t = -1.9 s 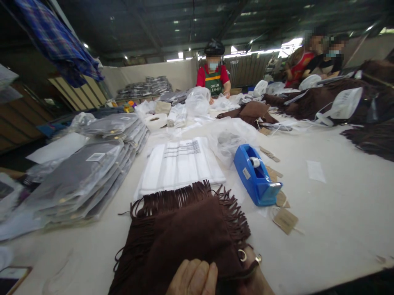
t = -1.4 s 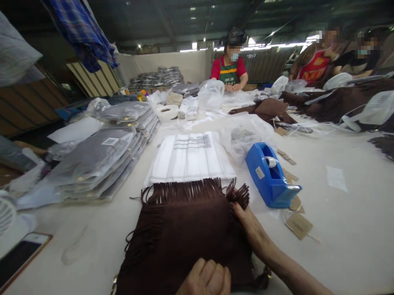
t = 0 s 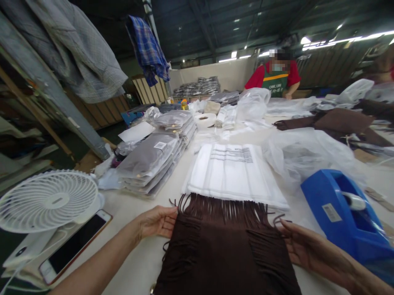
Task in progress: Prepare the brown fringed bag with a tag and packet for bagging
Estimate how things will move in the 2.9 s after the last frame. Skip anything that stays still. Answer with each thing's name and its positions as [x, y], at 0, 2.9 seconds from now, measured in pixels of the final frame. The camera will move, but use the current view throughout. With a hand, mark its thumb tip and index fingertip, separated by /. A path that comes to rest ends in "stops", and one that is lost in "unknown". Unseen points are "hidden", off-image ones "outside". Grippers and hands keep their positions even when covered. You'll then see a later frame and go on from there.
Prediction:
brown fringed bag: [225, 256] [236, 289]
left hand: [180, 209]/[182, 222] outside
right hand: [277, 224]/[274, 229] outside

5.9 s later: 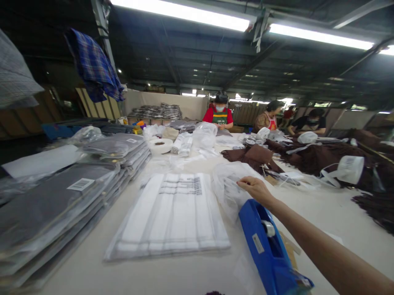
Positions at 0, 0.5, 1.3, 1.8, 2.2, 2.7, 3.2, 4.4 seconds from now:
right hand: [235, 182]/[239, 187] [194, 293]/[206, 292] outside outside outside outside outside outside

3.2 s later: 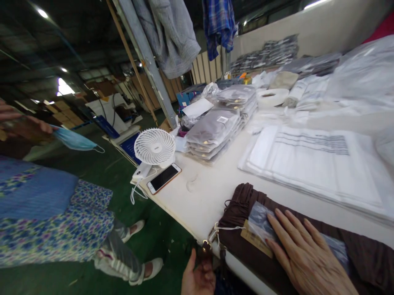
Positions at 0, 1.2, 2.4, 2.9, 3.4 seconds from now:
brown fringed bag: [295, 250] [299, 261] [291, 259] [296, 260] [301, 261]
left hand: [196, 251]/[203, 255] [179, 220]/[178, 220] unknown
right hand: [288, 252]/[267, 234] [279, 247]/[274, 218] [275, 241]/[274, 217] unknown

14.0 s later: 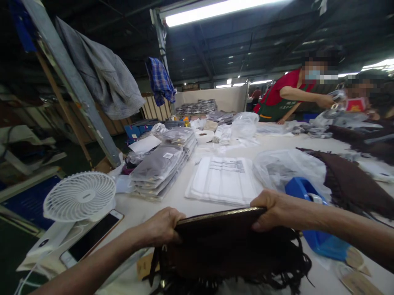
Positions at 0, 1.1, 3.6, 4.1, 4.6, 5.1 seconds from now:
brown fringed bag: [225, 246] [218, 225] [224, 236] [227, 231] [216, 235] [213, 238]
left hand: [176, 241]/[181, 237] [172, 229]/[180, 209] [248, 274]/[255, 262] [239, 267]/[253, 257] [247, 283]/[254, 274] [252, 289]/[260, 287]
right hand: [256, 229]/[265, 226] [246, 243]/[227, 224] unknown

